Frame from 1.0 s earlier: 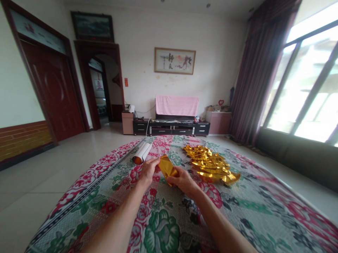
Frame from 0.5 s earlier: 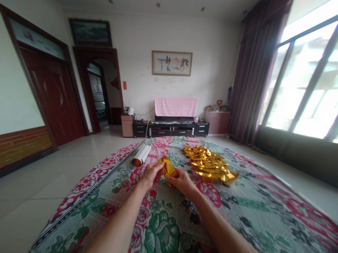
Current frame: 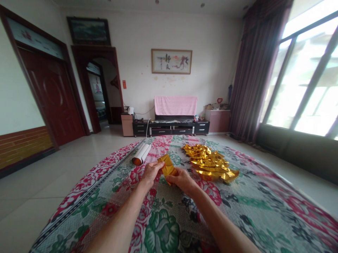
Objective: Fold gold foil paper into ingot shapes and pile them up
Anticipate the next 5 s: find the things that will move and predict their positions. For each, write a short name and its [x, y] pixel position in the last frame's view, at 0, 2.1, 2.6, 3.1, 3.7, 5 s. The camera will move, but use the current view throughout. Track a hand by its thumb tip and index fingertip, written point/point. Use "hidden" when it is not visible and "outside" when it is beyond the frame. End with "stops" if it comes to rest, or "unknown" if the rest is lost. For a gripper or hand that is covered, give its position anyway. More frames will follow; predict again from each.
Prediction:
left hand: [165, 163]/[164, 166] [164, 160]/[163, 163] [162, 157]/[162, 161] [167, 163]/[165, 168] [167, 163]/[165, 166] [169, 170]/[169, 169]

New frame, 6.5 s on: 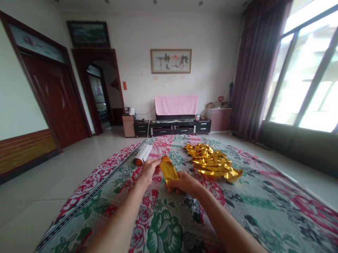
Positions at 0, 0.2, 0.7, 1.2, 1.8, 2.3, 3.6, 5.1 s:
gold foil sheet with white backing: [169, 171] [171, 167] [173, 164] [176, 169] [178, 169] [180, 166] [175, 167] [174, 169]
left hand: [162, 158]/[162, 162] [165, 160]/[165, 166] [172, 169]/[168, 173] [174, 174]/[171, 178] [176, 175]/[174, 179] [175, 179]/[176, 175] [171, 168]/[168, 169] [173, 169]/[170, 172]

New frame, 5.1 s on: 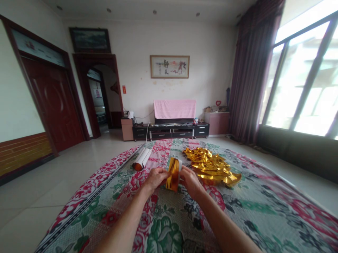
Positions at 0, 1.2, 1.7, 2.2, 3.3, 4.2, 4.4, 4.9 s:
gold foil sheet with white backing: [174, 174] [174, 173] [174, 173] [174, 176] [172, 188] [168, 190] [168, 192] [169, 194]
left hand: [172, 174]/[170, 176] [172, 170]/[171, 172] [171, 171]/[170, 172] [170, 170]/[171, 169] [169, 185]/[170, 166] [162, 179]/[165, 174] [167, 178]/[172, 176] [167, 182]/[173, 181]
right hand: [179, 174]/[173, 169] [176, 170]/[174, 169] [176, 170]/[174, 167] [175, 174]/[175, 169] [179, 184]/[178, 172] [173, 190]/[169, 184] [173, 190]/[169, 183] [173, 193]/[169, 191]

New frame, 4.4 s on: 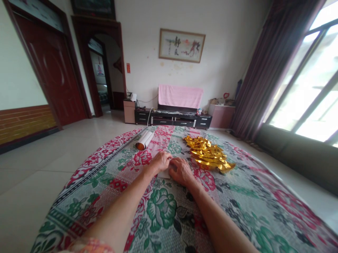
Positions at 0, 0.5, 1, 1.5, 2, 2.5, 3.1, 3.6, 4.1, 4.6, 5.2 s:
gold foil sheet with white backing: [167, 171] [167, 173] [172, 171] [174, 171] [168, 168] [167, 169] [166, 171] [167, 171] [167, 173] [168, 171] [170, 169]
left hand: [167, 159]/[172, 158] [167, 163]/[172, 163] [170, 163]/[173, 161] [173, 165]/[174, 162] [167, 161]/[172, 160] [167, 159]/[171, 155] [168, 158]/[174, 157] [168, 163]/[172, 165] [168, 163]/[172, 165] [168, 164]/[173, 165] [167, 167]/[174, 156]
right hand: [172, 170]/[168, 164] [171, 172]/[168, 170] [177, 174]/[175, 178] [180, 163]/[178, 159] [174, 164]/[171, 164] [174, 167]/[170, 167] [172, 170]/[169, 170] [170, 174]/[168, 173] [169, 176]/[167, 172] [173, 170]/[169, 172] [173, 174]/[172, 167]

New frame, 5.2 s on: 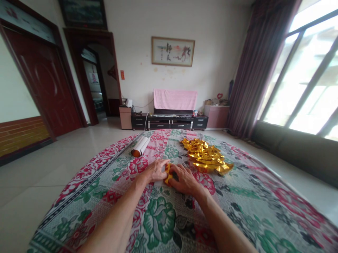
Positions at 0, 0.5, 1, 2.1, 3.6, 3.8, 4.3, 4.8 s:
left hand: [165, 173]/[171, 161] [165, 178]/[171, 161] [167, 181]/[171, 160] [159, 164]/[157, 163] [162, 163]/[162, 160] [161, 164]/[161, 161] [160, 164]/[164, 165] [161, 166]/[166, 168]
right hand: [171, 180]/[169, 173] [170, 184]/[168, 173] [173, 175]/[169, 166] [167, 176]/[165, 174] stops

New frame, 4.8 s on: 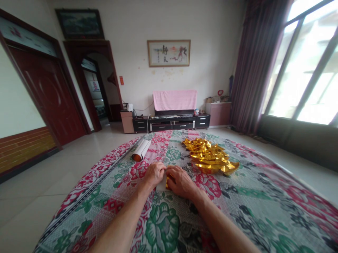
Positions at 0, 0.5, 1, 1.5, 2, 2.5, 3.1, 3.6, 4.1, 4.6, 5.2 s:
left hand: [162, 170]/[168, 171] [163, 171]/[168, 173] [162, 171]/[169, 173] [161, 171]/[169, 172] [162, 171]/[169, 172] [161, 171]/[169, 172] [162, 170]/[168, 172] [161, 170]/[169, 169] [163, 166]/[163, 168] stops

